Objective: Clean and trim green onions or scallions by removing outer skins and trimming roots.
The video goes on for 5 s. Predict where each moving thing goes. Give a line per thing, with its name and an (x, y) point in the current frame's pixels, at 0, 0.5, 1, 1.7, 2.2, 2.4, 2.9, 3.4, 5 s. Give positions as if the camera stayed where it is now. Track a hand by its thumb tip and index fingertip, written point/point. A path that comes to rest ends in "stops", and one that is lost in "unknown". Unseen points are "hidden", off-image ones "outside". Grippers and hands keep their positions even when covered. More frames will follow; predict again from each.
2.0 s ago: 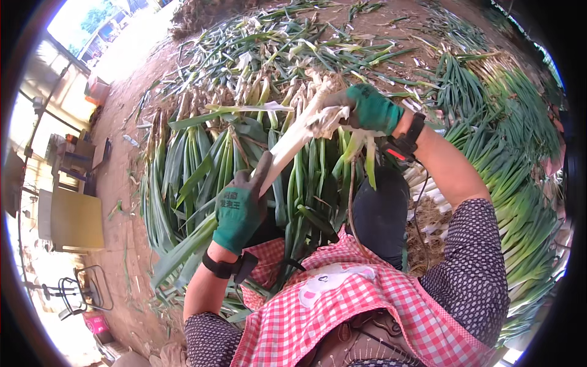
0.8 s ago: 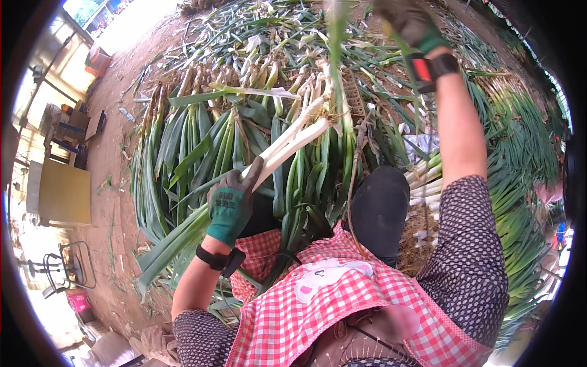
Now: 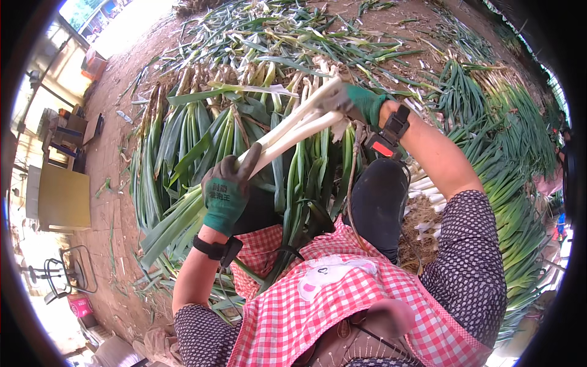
bunch of green onions: (259, 156) (259, 145) (246, 167) (272, 126) (515, 141) (548, 242) (507, 313) hidden hidden
bunch of green onions: (314, 161) (314, 161) (314, 161) (314, 161) (314, 161) (314, 161) (314, 161) (332, 127) (281, 53)
left hand: (242, 180)/(253, 147) (241, 172)/(250, 137) (246, 186)/(246, 154) (294, 132)/(313, 116) (329, 113)/(335, 72) (283, 126)/(284, 92) (286, 163)/(287, 137) (304, 158)/(292, 153) (266, 109)/(269, 96)
right hand: (320, 114)/(316, 110) (347, 87)/(340, 80) (430, 120)/(430, 117) (323, 146)/(304, 118) (512, 171)/(526, 157) (540, 257)/(548, 259) (498, 312)/(501, 314) (470, 176)/(472, 166) (261, 116)/(267, 117)

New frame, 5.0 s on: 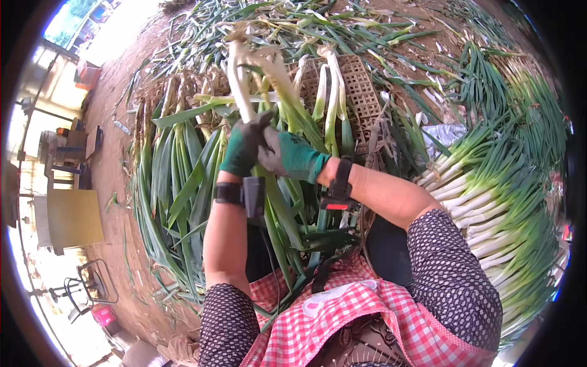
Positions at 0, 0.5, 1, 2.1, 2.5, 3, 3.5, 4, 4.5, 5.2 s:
bunch of green onions: (261, 128) (239, 138) (276, 82) (321, 149) (308, 191) (269, 156) (303, 142) (315, 147) (287, 147) (297, 167)
peeled onion leaves: hidden hidden hidden (363, 168) (538, 61) (462, 210) outside hidden hidden hidden
dry yellow onion skin: hidden hidden hidden hidden hidden hidden hidden (340, 126) (462, 25) hidden
left hand: (267, 129)/(271, 111) (225, 127)/(236, 121) (264, 87)/(268, 77) (321, 153)/(309, 129) (321, 183)/(313, 165) (278, 156)/(286, 148) (317, 146)/(306, 136) (329, 166)/(322, 140) (308, 159)/(304, 145) (305, 164)/(311, 161)
right hand: (262, 139)/(270, 138) (324, 122)/(331, 119) (262, 107)/(269, 101) (340, 145)/(334, 118) unknown

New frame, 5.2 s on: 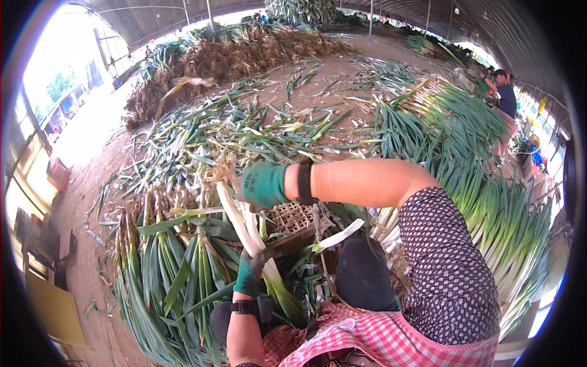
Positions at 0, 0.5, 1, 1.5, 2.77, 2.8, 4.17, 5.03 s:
bunch of green onions: (257, 248) (264, 249) (266, 252) (268, 253) (518, 280) (522, 285) hidden hidden
air peeling gun with hose: (317, 220) (317, 220) (317, 220) hidden hidden hidden (326, 210) (316, 216)
left hand: (263, 248)/(268, 246) (275, 254)/(274, 249) (280, 258)/(278, 248) (279, 254)/(281, 249) (197, 240)/(196, 236) (200, 242)/(198, 239) (318, 309)/(310, 302) (323, 315)/(319, 310)
right hand: (253, 206)/(251, 193) (271, 182)/(265, 178) (274, 210)/(269, 206) (263, 250)/(248, 246) (510, 296)/(513, 296) (510, 298)/(512, 297) (323, 243)/(325, 238) (310, 234)/(316, 230)

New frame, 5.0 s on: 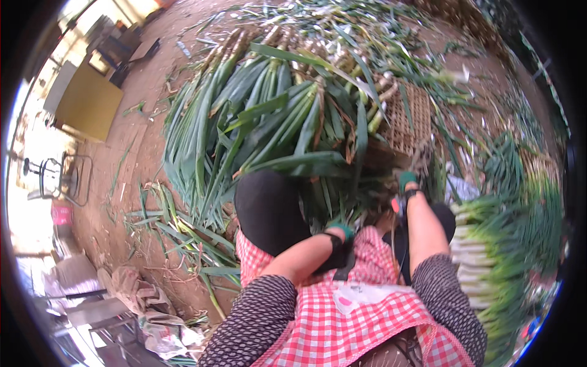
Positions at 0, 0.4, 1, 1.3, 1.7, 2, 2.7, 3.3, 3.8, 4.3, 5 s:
air peeling gun with hose: (417, 161) (419, 158) (421, 171) (430, 168) (406, 129) (333, 130) (350, 148) (407, 116) (435, 117) (434, 120) (421, 114)
green onion scraps: (378, 115) (378, 115) (378, 115) (378, 115) (378, 115) (378, 115) (378, 115) (378, 115) (382, 109) (376, 92) (374, 120)
left hand: (359, 241)/(358, 235) (333, 262)/(331, 260) (329, 248)/(325, 250) (328, 243)/(324, 244) (329, 237)/(330, 241) (319, 149)/(329, 135) (317, 111)/(310, 103) (364, 106)/(354, 86) (383, 129)/(373, 110) (374, 103)/(366, 82) (372, 127)/(365, 126)
right hand: (402, 170)/(407, 171) (402, 166)/(399, 169) (409, 176)/(406, 182) (411, 170)/(412, 179) (394, 141)/(395, 142) (338, 162)/(341, 159) (340, 162)/(350, 154) (392, 128)/(400, 130) (423, 125)/(429, 123) (419, 128)/(426, 121) (409, 126)/(419, 120)

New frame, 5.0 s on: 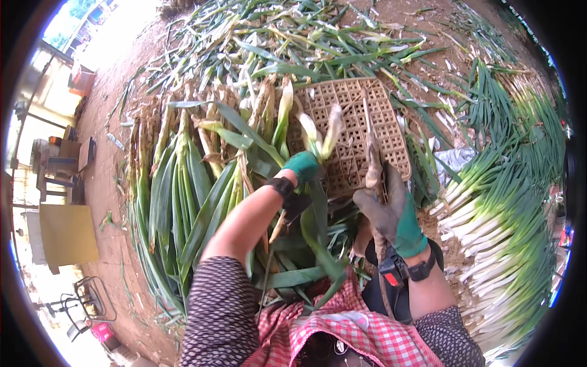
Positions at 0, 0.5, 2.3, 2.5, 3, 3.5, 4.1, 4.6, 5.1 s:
air peeling gun with hose: (372, 161) (387, 145) (345, 228) (344, 229) (340, 219) (342, 153) (353, 231) (360, 195) (342, 198)
single green onion: hidden (250, 149) (333, 190) (327, 194) (323, 189) (331, 181) (324, 190) (337, 185) (328, 181)
single green onion: hidden hidden (234, 191) (234, 191) (234, 191) (234, 191) (234, 191) (234, 191) (272, 178)
left hand: (319, 168)/(311, 167) outside/(242, 1) (328, 219)/(330, 213) (331, 220)/(331, 218) (314, 210)/(322, 218) (314, 211)/(326, 220) (323, 209)/(334, 208) (352, 205)/(342, 193) (286, 195)/(268, 187)
right hand: (360, 197)/(372, 167) (370, 174)/(377, 163) (343, 247)/(352, 238) (345, 246)/(354, 239) (342, 238)/(354, 225) (337, 172)/(347, 162) (355, 253)/(372, 240) (356, 218)/(371, 207) (338, 216)/(351, 203)

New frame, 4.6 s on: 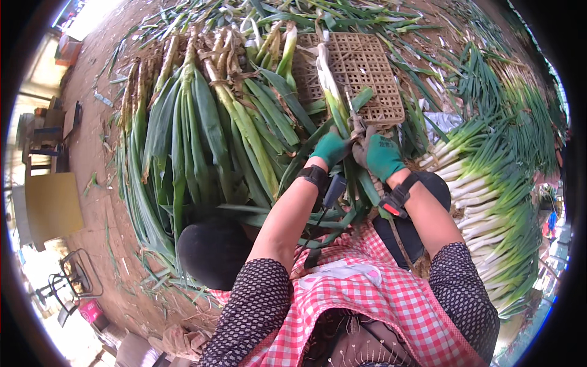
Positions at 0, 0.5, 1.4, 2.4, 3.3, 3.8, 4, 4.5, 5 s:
air peeling gun with hose: (358, 125) (340, 127) (322, 180) (316, 175) (300, 104) (302, 101) (308, 99) (304, 105) (350, 75)
single green onion: (237, 112) (274, 102) (289, 124) (289, 133) (293, 140) (295, 144) (295, 159) (289, 161) (337, 69)
left hand: (348, 137)/(338, 128) (284, 123)/(266, 116) (284, 145)/(286, 134) (291, 145)/(292, 145) (295, 147)/(295, 149) (291, 150)/(293, 147) (282, 160)/(286, 150) (273, 170)/(278, 151) (342, 76)/(342, 83)
right hand: (354, 146)/(367, 138) (337, 142)/(348, 134) (333, 201)/(336, 188) (323, 198)/(328, 189) (299, 122)/(312, 116) (301, 118)/(314, 113) (307, 117)/(320, 113) (305, 124)/(317, 117) (346, 98)/(360, 94)

